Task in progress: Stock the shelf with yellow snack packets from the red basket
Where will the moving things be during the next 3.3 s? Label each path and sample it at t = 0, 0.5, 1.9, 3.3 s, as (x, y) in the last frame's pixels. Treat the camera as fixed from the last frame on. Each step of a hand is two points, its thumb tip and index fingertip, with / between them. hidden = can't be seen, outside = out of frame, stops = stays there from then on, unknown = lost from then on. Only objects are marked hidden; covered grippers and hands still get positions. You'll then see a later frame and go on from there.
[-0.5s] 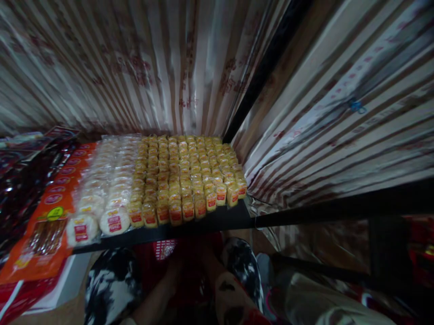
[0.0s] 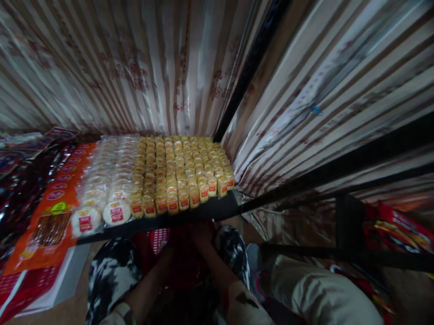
yellow snack packet: hidden (189, 238) (215, 197) (213, 193)
right hand: (192, 228)/(190, 226) (199, 252)/(194, 238) (217, 203)/(221, 194) (216, 208)/(214, 197)

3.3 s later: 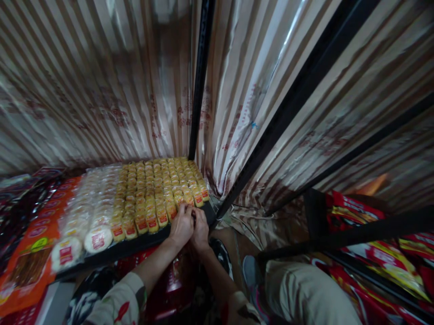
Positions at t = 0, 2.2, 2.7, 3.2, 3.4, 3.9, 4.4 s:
yellow snack packet: hidden hidden (186, 248) (188, 232) (187, 230) (191, 221) (197, 202)
left hand: (191, 217)/(194, 208) (178, 271)/(180, 267) (180, 262)/(178, 256) (182, 250)/(182, 241) (179, 239)/(180, 238) (191, 230)/(188, 225) (197, 206)/(198, 198)
right hand: (193, 219)/(191, 209) (177, 258)/(179, 254) (181, 242)/(182, 244) (196, 225)/(194, 235) (196, 228)/(193, 232) (195, 227)/(193, 230) (203, 224)/(202, 213)

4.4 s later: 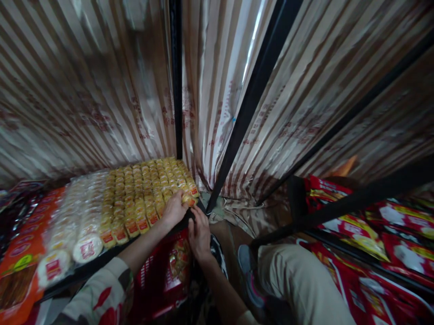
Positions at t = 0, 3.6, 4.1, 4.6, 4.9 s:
yellow snack packet: (189, 200) (195, 193) stops

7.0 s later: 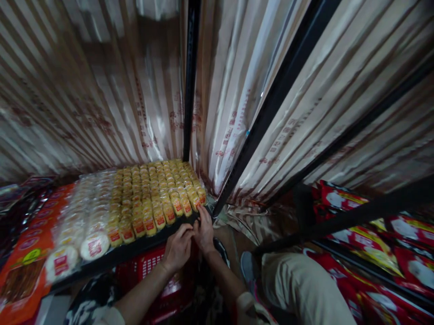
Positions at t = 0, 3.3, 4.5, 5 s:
yellow snack packet: hidden (170, 245) (178, 214) (178, 212)
left hand: (188, 236)/(197, 234) (160, 247)/(157, 257) (179, 217)/(176, 211) (177, 216)/(175, 204)
right hand: (199, 221)/(198, 206) (174, 259)/(173, 240) (185, 231)/(181, 219) (185, 229)/(179, 215)

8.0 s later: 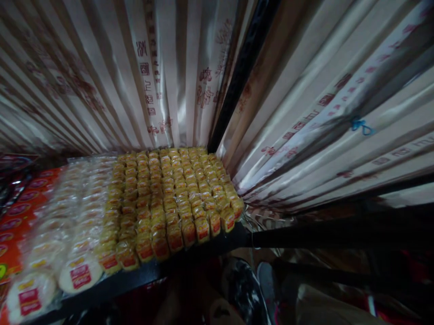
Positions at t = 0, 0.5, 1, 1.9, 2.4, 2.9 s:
yellow snack packet: hidden hidden (185, 297) (230, 259) (245, 225) (246, 218)

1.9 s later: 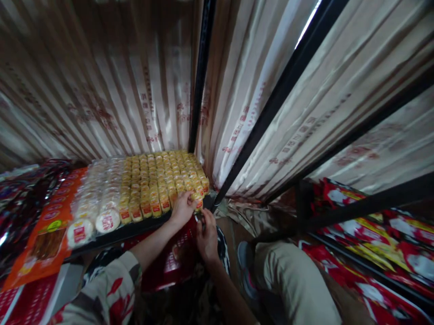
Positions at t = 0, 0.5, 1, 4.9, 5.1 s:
yellow snack packet: (197, 203) (208, 190) (209, 186) (206, 190) (206, 190)
left hand: (195, 201)/(195, 194) (207, 188)/(206, 184) (207, 188)/(207, 182) (170, 237)/(164, 236) (171, 235)/(166, 228)
right hand: (201, 221)/(200, 210) (206, 211)/(210, 199) (200, 205)/(207, 191) (177, 236)/(177, 237) (177, 232)/(176, 234)

